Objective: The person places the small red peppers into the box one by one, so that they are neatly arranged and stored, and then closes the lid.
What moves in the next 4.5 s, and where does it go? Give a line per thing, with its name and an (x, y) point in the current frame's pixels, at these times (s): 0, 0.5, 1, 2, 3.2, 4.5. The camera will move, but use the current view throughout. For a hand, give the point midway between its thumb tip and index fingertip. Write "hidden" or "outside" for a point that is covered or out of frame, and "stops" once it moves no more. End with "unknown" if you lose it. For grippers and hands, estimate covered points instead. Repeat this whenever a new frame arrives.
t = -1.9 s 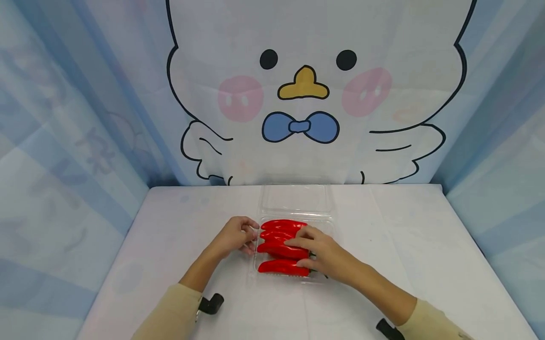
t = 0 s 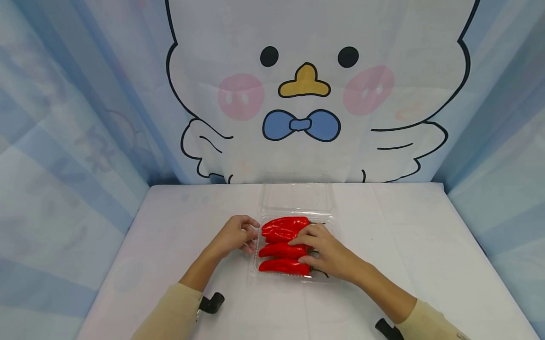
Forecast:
right hand: (295, 253) (296, 250) (298, 248) (312, 233) (330, 190) (332, 184)

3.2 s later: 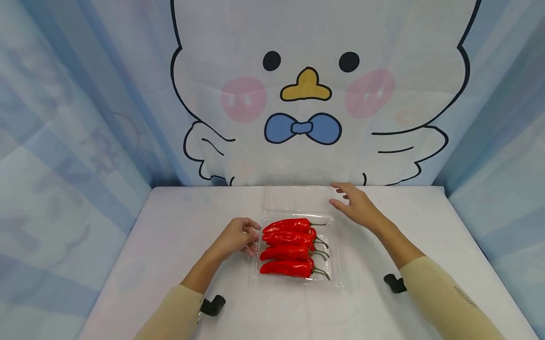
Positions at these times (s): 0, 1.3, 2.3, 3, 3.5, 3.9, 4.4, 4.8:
clear plastic box with hinged lid: (298, 244) (299, 244) (298, 243) (299, 237) (299, 232) (298, 227) stops
left hand: (263, 232) (263, 233) (263, 233) (263, 228) (263, 224) (263, 220) (263, 215) (263, 213)
right hand: (331, 193) (333, 187) (333, 176) (337, 167) (342, 168) (342, 175) (345, 191) (348, 203)

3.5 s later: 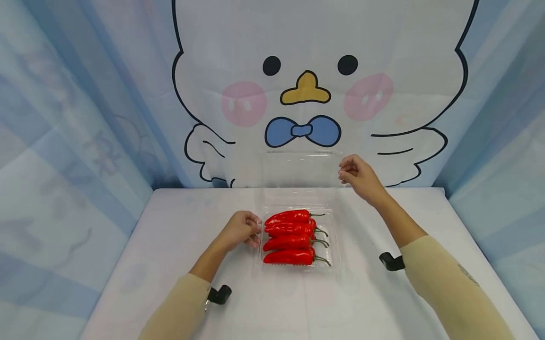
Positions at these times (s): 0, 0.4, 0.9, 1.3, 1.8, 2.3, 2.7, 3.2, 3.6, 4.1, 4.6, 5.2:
left hand: (264, 226) (264, 221) (264, 216) (263, 215) (255, 206) (258, 225) (259, 235) (261, 243) (262, 247) stops
right hand: (341, 170) (342, 177) (345, 192) (347, 204) (348, 212) (347, 223) (348, 228) (345, 236) (344, 239) (344, 239) (343, 240) (343, 246)

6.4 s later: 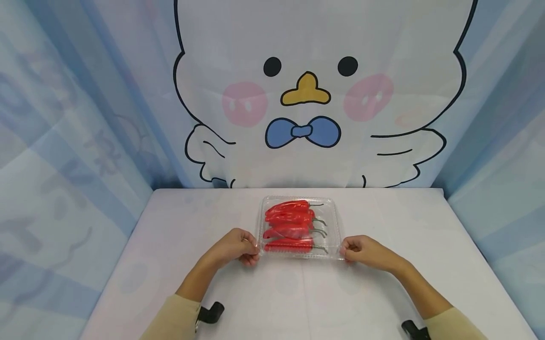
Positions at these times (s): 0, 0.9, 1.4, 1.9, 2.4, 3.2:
left hand: (261, 249) (261, 250) (261, 250) (262, 249) (262, 247) (254, 238)
right hand: (343, 255) (344, 257) (344, 257) (345, 256) (344, 255) (349, 246)

